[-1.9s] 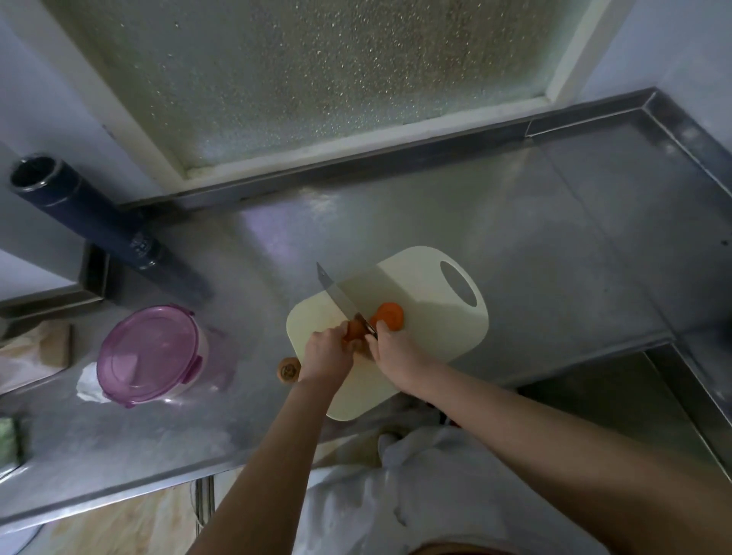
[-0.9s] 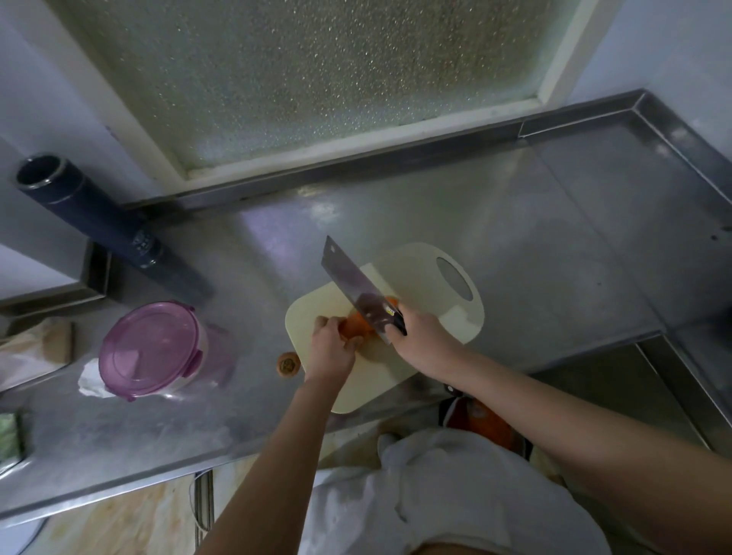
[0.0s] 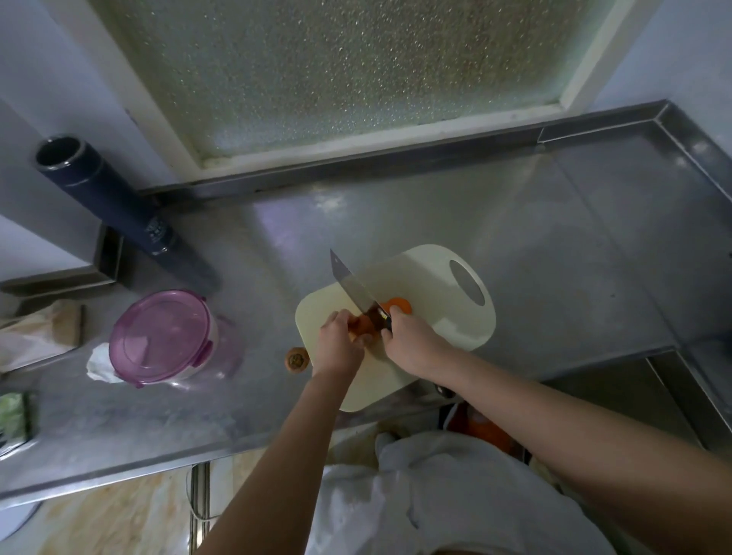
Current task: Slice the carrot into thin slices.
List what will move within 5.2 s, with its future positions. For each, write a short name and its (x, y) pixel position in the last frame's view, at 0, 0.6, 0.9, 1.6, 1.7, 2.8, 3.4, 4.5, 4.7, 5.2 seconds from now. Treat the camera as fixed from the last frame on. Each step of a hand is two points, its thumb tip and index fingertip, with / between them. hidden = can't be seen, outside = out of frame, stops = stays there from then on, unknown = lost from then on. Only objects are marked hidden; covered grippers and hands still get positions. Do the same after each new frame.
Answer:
cleaver with black handle: (359, 295) (367, 290) (370, 296) (358, 293) (354, 293) (366, 302) (370, 307) (363, 296) (368, 282) (369, 293)
right hand: (382, 325)/(385, 322) (388, 320)/(395, 329) (395, 324)/(400, 335) (378, 318)/(385, 321) (374, 315)/(381, 320) (389, 324)/(393, 344) (394, 335)/(405, 357) (390, 318)/(392, 337) (395, 307)/(403, 333) (399, 322)/(414, 347)

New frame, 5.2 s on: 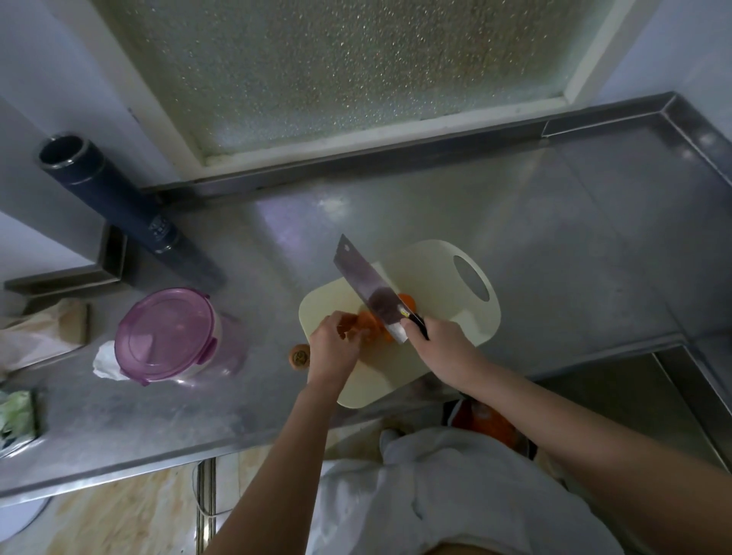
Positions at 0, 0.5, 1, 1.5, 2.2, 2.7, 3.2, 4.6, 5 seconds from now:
cleaver with black handle: (373, 289) (370, 295) (366, 298) (349, 290) (371, 298) (369, 301) (353, 292) (363, 300) (356, 298)
right hand: (403, 318)/(418, 343) (399, 325)/(413, 344) (391, 324)/(405, 340) (367, 309)/(379, 324) (397, 317)/(414, 341) (396, 321)/(411, 345) (375, 310)/(389, 324) (390, 327)/(404, 348) (378, 324)/(388, 337)

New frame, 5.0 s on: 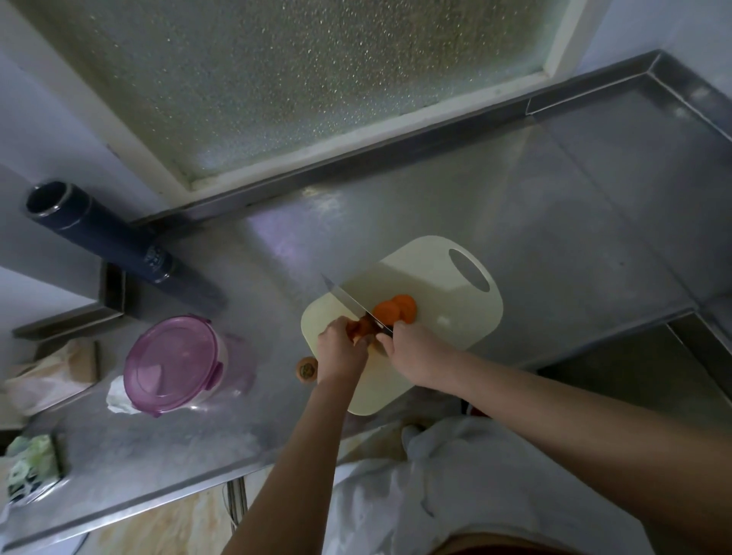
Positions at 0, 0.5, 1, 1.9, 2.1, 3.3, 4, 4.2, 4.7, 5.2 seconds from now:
cleaver with black handle: (355, 306) (348, 298) (364, 288) (366, 306) (367, 309) (344, 298) (355, 312) (350, 306) (344, 302) (358, 313)
right hand: (379, 329)/(392, 340) (376, 326)/(387, 332) (393, 305)/(406, 330) (399, 320)/(417, 352) (399, 324)/(418, 356) (374, 308)/(387, 336) (387, 337)/(403, 351) (378, 331)/(392, 341) (373, 321)/(385, 331) (394, 337)/(406, 349)

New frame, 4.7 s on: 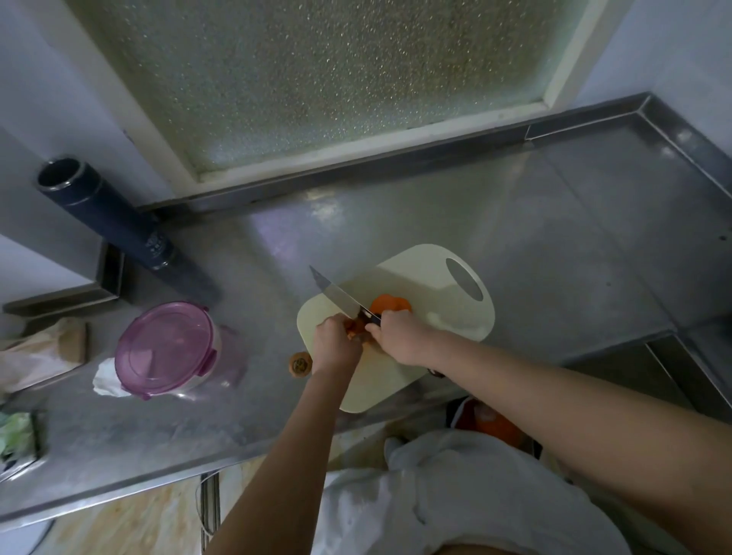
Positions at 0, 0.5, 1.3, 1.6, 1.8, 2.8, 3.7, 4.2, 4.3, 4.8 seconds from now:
cleaver with black handle: (342, 299) (355, 310) (340, 299) (354, 310) (351, 310) (373, 288) (371, 293) (357, 285) (354, 283) (368, 297)
carrot: (353, 327) (352, 326) (351, 327) (352, 327) (351, 328) (363, 322) (368, 323) (367, 323) (366, 323) (362, 319)
left hand: (358, 333)/(353, 328) (362, 334)/(354, 326) (356, 333)/(351, 328) (357, 333)/(350, 327) (357, 333)/(349, 328) (374, 325)/(366, 316) (370, 326)/(366, 321) (367, 329)/(366, 326) (365, 328)/(364, 327) (368, 322)/(363, 320)
right hand: (369, 319)/(379, 330) (389, 335)/(400, 348) (370, 330)/(382, 337) (388, 349)/(397, 360) (384, 349)/(394, 355) (403, 311)/(416, 339) (402, 322)/(415, 342) (379, 304)/(390, 324) (374, 299)/(387, 321) (399, 327)/(414, 348)

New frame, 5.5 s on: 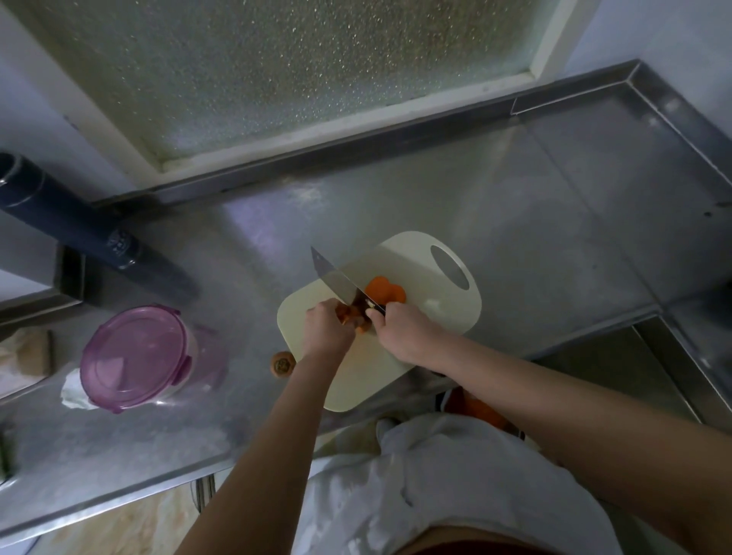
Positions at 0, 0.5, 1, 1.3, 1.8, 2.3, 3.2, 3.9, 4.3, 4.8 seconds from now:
cleaver with black handle: (341, 285) (342, 284) (355, 296) (336, 290) (331, 284) (346, 299) (340, 286) (334, 298) (341, 287) (356, 275)
right hand: (368, 306)/(385, 338) (372, 303)/(386, 331) (389, 323)/(407, 352) (365, 314)/(378, 332) (360, 307)/(373, 327) (379, 330)/(391, 343) (371, 305)/(383, 325) (368, 330)/(378, 337) (373, 312)/(384, 330) (381, 305)/(398, 326)

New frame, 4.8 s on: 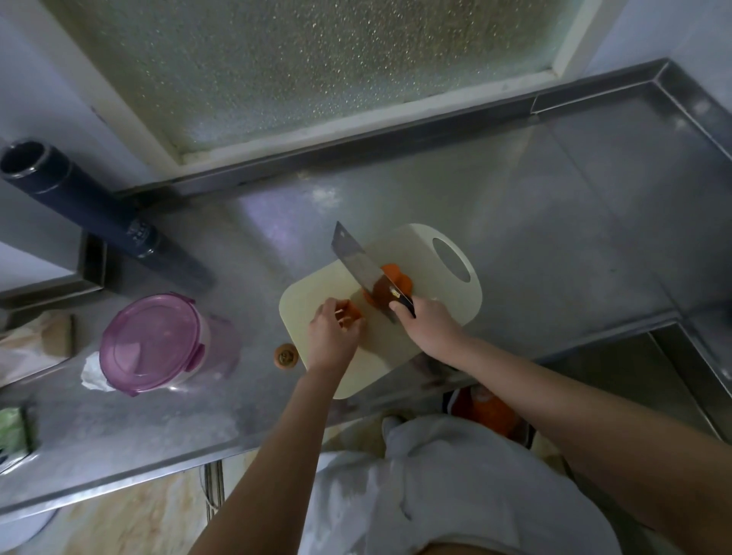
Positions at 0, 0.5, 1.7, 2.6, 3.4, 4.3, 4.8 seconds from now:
cleaver with black handle: (367, 271) (364, 279) (364, 301) (339, 286) (347, 298) (365, 296) (368, 303)
right hand: (391, 302)/(408, 323) (392, 313)/(407, 335) (398, 338)/(413, 354) (369, 316)/(381, 330) (378, 335)/(389, 349) (401, 315)/(417, 355) (405, 324)/(413, 357)

